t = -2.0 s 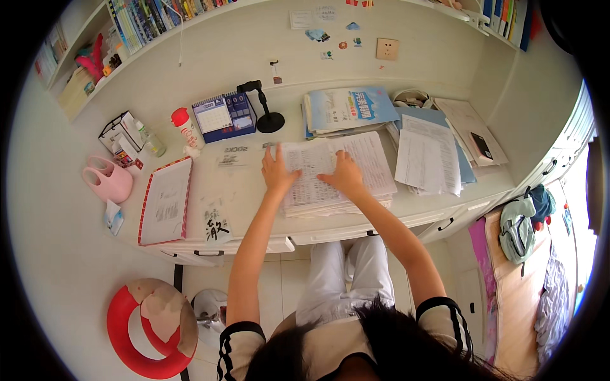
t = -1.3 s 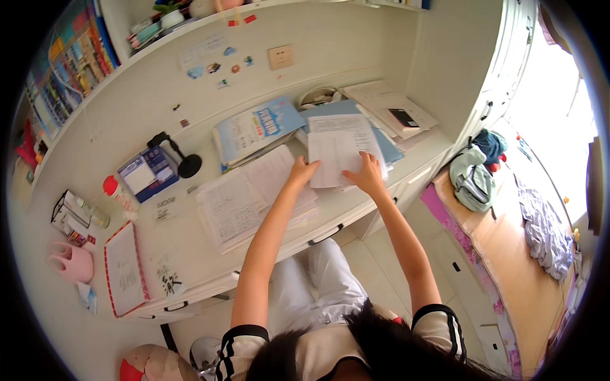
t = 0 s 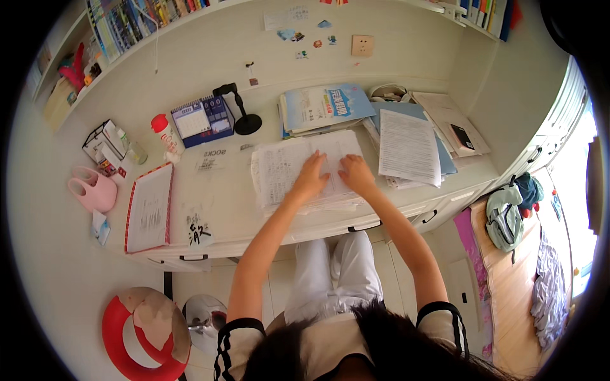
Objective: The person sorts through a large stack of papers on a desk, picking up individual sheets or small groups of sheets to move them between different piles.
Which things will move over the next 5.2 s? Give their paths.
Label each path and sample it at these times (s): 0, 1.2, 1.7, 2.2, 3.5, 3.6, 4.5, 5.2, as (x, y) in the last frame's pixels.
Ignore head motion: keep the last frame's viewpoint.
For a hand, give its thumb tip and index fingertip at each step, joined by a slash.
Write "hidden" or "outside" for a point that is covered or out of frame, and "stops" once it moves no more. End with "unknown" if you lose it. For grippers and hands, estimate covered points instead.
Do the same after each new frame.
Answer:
densely printed white sheets: (408, 146) (408, 146) (408, 146) (408, 146) (379, 129) (351, 126) (314, 165) (317, 165)
blue document folder: (438, 150) (438, 150) (438, 150) (438, 150) (438, 150) (438, 150) (438, 150) (422, 141)
left hand: (328, 173)/(322, 153) (289, 186)/(296, 173) (315, 174)/(307, 153) (315, 182)/(311, 160) (367, 158)/(358, 147) (337, 151)/(326, 139) (310, 185)/(310, 168) (398, 169)/(392, 168)
right hand: (342, 169)/(340, 157) (310, 165)/(309, 170) (361, 163)/(361, 148) (356, 165)/(363, 149) (396, 166)/(395, 160) (390, 155)/(387, 147) (329, 183)/(328, 165) (448, 168)/(462, 161)

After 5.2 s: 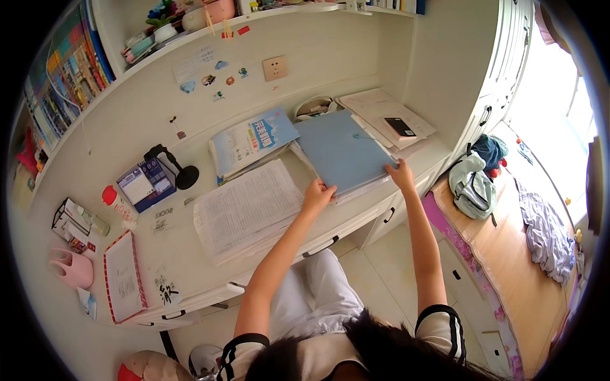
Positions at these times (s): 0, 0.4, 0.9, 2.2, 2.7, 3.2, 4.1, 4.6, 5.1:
blue document folder: (343, 150) (347, 145) (358, 155) (177, 253) stops
small cream page with blue stripe: hidden hidden hidden (338, 143) (338, 143) (338, 143) (333, 144) (328, 146) (236, 195)
left hand: (333, 183)/(328, 183) (335, 165)/(332, 164) (347, 188)/(340, 178) (165, 264)/(155, 253) (228, 248)/(225, 235) (339, 246)/(344, 237) (319, 163)/(315, 159) (305, 158)/(305, 155) (213, 205)/(211, 208)
right hand: (389, 163)/(402, 151) (389, 157)/(389, 156) (389, 176)/(389, 168) (202, 283)/(207, 274) outside outside (355, 161)/(368, 151) (357, 153)/(355, 149) (270, 187)/(275, 189)

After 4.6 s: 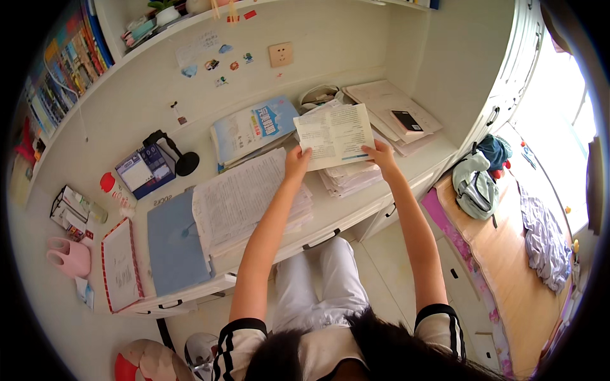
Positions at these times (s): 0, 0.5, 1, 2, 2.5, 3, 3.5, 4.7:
small cream page with blue stripe: (335, 136) (237, 183) (231, 190) (231, 190) hidden hidden hidden hidden
small cream printed page: hidden (344, 137) (341, 139) (278, 142) (247, 192) (243, 196) (243, 196) hidden
folded white printed sheet: hidden hidden hidden (347, 138) (347, 138) (341, 138) (343, 138) (245, 191)
left hand: (309, 148)/(310, 144) (213, 192)/(211, 195) (302, 160)/(299, 153) (275, 161)/(274, 159) (224, 213)/(219, 214) (329, 152)/(321, 145) (324, 140)/(316, 133) (222, 210)/(218, 208)
right hand: (364, 145)/(362, 141) (272, 176)/(278, 178) (350, 150)/(366, 133) (312, 155)/(310, 151) (285, 190)/(290, 177) (354, 160)/(374, 141) (355, 160)/(368, 149) (281, 171)/(286, 153)

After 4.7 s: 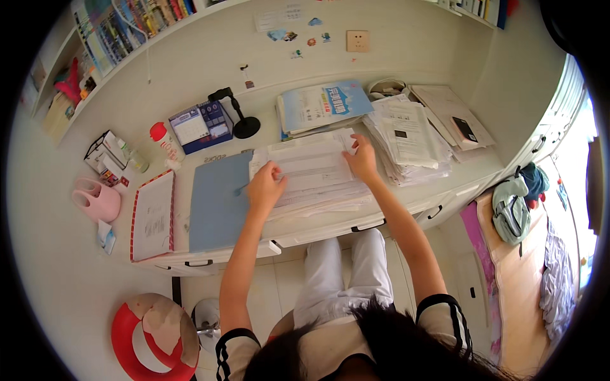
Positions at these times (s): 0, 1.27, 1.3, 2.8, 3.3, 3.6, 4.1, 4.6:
off-white papers with black square: (408, 131) (409, 114) (409, 110) (306, 171) (288, 174) stops
blank torn cream paper: hidden hidden hidden (413, 136) (407, 132) (411, 131) (344, 141) (333, 163)
left hand: (281, 178)/(277, 175) (401, 128)/(399, 123) (402, 126)/(400, 121) (271, 176)/(254, 166) (396, 142)/(396, 141) (403, 139)/(403, 140) (334, 148)/(335, 146) (329, 160)/(323, 139)
right hand: (345, 152)/(353, 136) (426, 142)/(437, 135) (427, 142)/(435, 135) (355, 160)/(361, 152) (403, 156)/(416, 145) (416, 153)/(418, 149) (380, 146)/(382, 141) (389, 154)/(396, 142)

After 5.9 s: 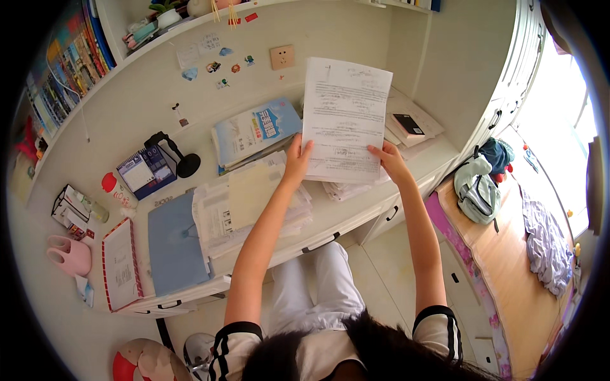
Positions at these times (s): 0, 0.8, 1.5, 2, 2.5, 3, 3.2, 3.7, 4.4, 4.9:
white handwritten test paper: (345, 121) (286, 152) (237, 181) (255, 197) (252, 194) (248, 201) stops
white sheet with recycling symbol: hidden hidden hidden (297, 187) (296, 140) (259, 154) (258, 172) (254, 129) stops
bundle of pink-printed answer sheets: hidden hidden (340, 145) (340, 145) (340, 145) (340, 145) (340, 145) (340, 145) (343, 139) (340, 129)
left hand: (314, 139)/(311, 131) (323, 128)/(329, 121) (237, 205)/(247, 204) (256, 216)/(274, 218) (264, 211)/(281, 212) (225, 193)/(232, 187) (238, 190)/(240, 185) (250, 152)/(251, 151) (325, 152)/(322, 150) (322, 140)/(323, 141)
right hand: (371, 143)/(365, 139) (380, 143)/(378, 131) (296, 180)/(287, 175) (309, 172)/(307, 168) (350, 139)/(350, 130) (329, 138)/(330, 128) (306, 149)/(309, 139) (311, 128)/(312, 118) (373, 155)/(382, 142) (379, 133)/(380, 132)

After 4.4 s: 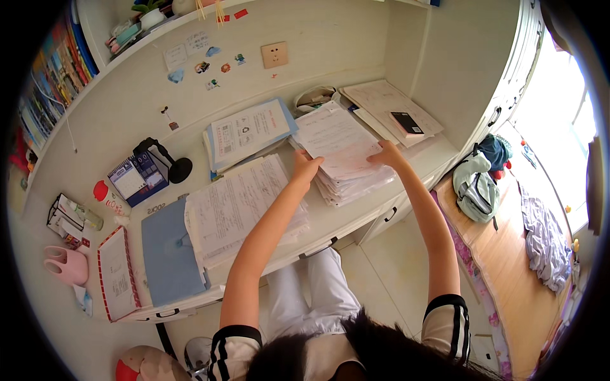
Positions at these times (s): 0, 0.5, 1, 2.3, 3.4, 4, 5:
bundle of pink-printed answer sheets: (339, 140) (336, 129) (344, 139) (347, 171) (353, 122) (358, 117) (348, 115)
left hand: (320, 153)/(317, 151) (316, 141)/(318, 142) (321, 145)/(321, 144) (317, 168)/(318, 165) (321, 123)/(316, 109) (326, 110)/(318, 100) (318, 124)/(314, 119)
right hand: (370, 155)/(380, 140) (376, 132)/(377, 131) (376, 143)/(379, 141) (369, 169)/(363, 165) (380, 140)/(379, 125) (377, 126)/(377, 116) (368, 137)/(368, 127)

